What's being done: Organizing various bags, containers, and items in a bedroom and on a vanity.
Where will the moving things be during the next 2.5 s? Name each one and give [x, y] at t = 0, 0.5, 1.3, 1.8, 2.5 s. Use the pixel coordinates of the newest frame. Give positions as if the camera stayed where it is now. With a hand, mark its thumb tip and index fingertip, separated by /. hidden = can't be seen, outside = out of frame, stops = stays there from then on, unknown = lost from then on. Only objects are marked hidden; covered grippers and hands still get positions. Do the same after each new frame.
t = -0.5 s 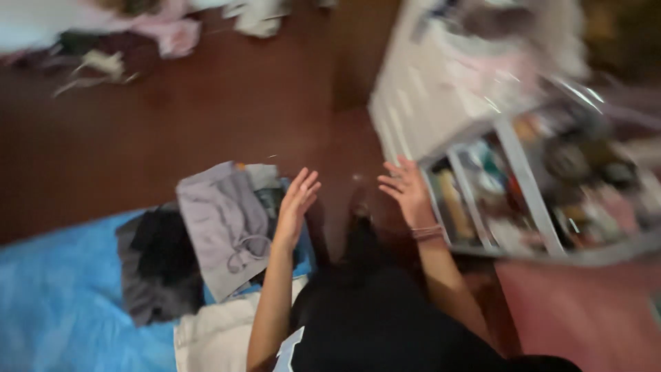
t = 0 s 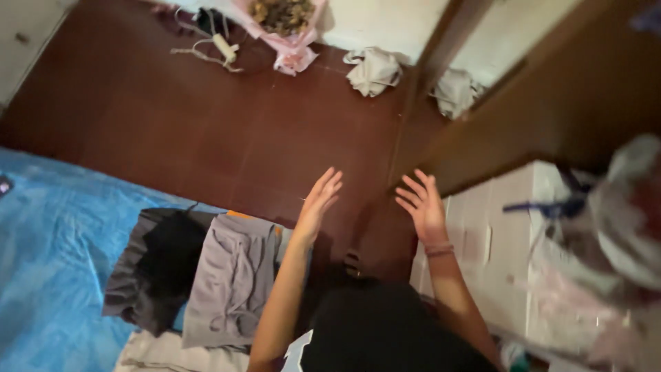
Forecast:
white cloth tote bag: [374, 71] [374, 71] [374, 71] [374, 71] [382, 44]
left hand: [328, 186]/[331, 169] [317, 55]/[317, 53] [364, 6]/[362, 12] [365, 82]/[362, 85] [383, 37]/[385, 26]
right hand: [435, 180]/[419, 172] [372, 56]/[369, 56] [398, 20]/[397, 28] [362, 98]/[356, 96] [393, 17]/[394, 12]

